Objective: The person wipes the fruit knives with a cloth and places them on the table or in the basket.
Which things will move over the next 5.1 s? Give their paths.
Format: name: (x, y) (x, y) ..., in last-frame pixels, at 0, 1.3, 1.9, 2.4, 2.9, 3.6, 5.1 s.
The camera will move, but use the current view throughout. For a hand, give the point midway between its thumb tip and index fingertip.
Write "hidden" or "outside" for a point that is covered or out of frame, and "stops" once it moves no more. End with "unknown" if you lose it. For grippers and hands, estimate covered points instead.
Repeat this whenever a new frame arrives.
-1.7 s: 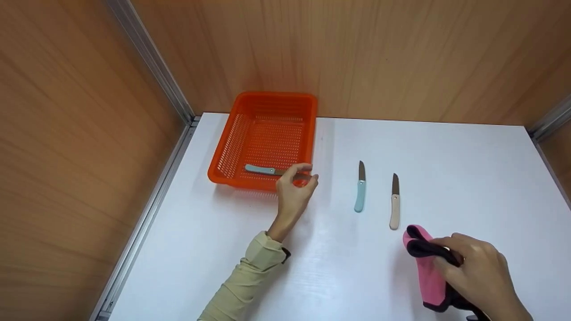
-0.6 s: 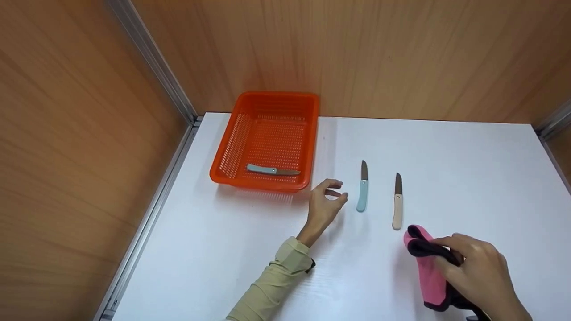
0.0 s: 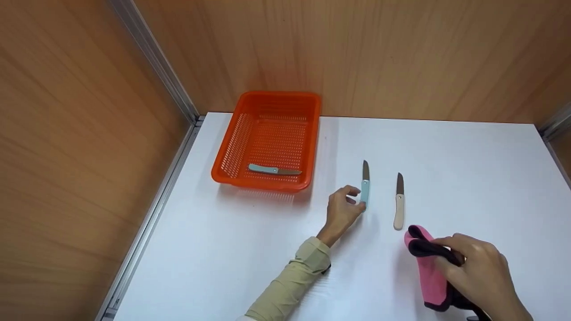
fruit knife with light blue handle: (365, 185) (365, 185) (361, 182) (359, 183) (358, 182) (353, 183) (365, 205)
pink cloth with black trim: (432, 267) (431, 270) (433, 271) (431, 270) (430, 270) (431, 268) (430, 252)
left hand: (358, 198) (354, 195) (346, 188) (342, 189) (341, 187) (336, 190) (338, 212)
right hand: (433, 253) (432, 255) (435, 256) (433, 255) (433, 255) (433, 253) (444, 236)

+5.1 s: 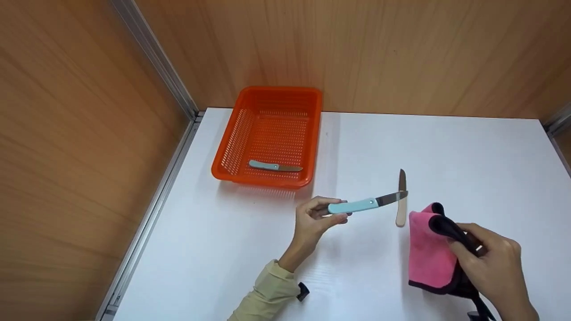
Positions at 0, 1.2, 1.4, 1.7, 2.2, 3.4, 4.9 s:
fruit knife with light blue handle: (368, 203) (380, 225) (382, 225) (380, 228) (379, 227) (373, 224) (380, 232)
pink cloth with black trim: (434, 251) (425, 238) (422, 228) (417, 226) (419, 227) (436, 243) (417, 235)
left hand: (340, 210) (352, 229) (352, 230) (352, 231) (350, 230) (341, 225) (348, 233)
right hand: (449, 235) (426, 224) (416, 230) (409, 234) (415, 233) (447, 225) (410, 244)

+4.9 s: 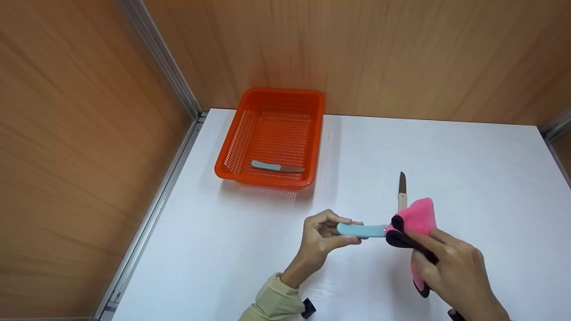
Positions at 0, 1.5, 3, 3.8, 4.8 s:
fruit knife with light blue handle: (381, 231) (371, 227) (380, 230) (375, 227) (370, 224)
pink cloth with black trim: (418, 235) (435, 244) (418, 236) (419, 246) (422, 251)
left hand: (350, 232) (339, 227) (348, 229) (343, 224) (337, 217)
right hand: (411, 243) (448, 229) (415, 242) (423, 235) (427, 240)

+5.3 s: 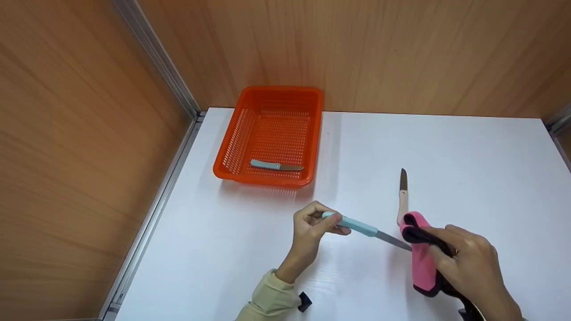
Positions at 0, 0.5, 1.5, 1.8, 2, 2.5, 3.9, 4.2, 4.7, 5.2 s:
fruit knife with light blue handle: (368, 230) (368, 231) (374, 227) (372, 226) (373, 226) (370, 221) (374, 232) (373, 227) (368, 225) (362, 220)
pink cloth with black trim: (424, 251) (425, 253) (421, 254) (422, 252) (425, 250) (439, 236) (403, 232) (403, 228) (413, 238) (428, 247)
left hand: (336, 217) (334, 215) (341, 223) (339, 223) (339, 223) (338, 223) (346, 229) (342, 226) (335, 225) (331, 221)
right hand: (426, 238) (427, 239) (425, 240) (427, 238) (432, 235) (452, 219) (409, 244) (407, 249) (417, 246) (432, 242)

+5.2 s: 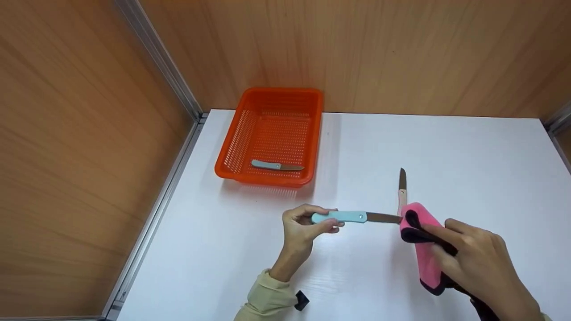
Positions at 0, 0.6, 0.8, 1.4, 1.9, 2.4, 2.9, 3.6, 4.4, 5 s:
pink cloth with black trim: (425, 243) (437, 233) (432, 230) (400, 220) (393, 222) (407, 233) (426, 239) (416, 227) (393, 218) (403, 227)
right hand: (428, 238) (448, 220) (440, 217) (399, 223) (394, 234) (405, 230) (428, 225) (425, 213) (392, 224) (402, 225)

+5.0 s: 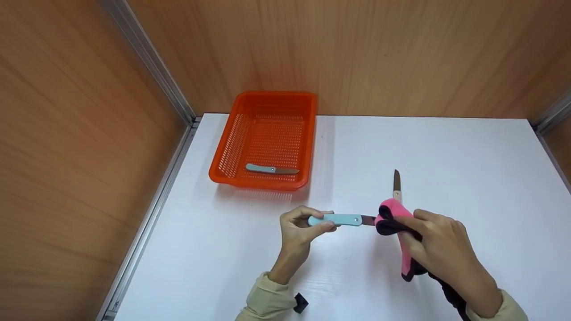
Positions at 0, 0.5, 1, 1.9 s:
pink cloth with black trim: (399, 229) (416, 232) (405, 224) (386, 221)
right hand: (397, 227) (414, 220) (410, 214) (387, 230)

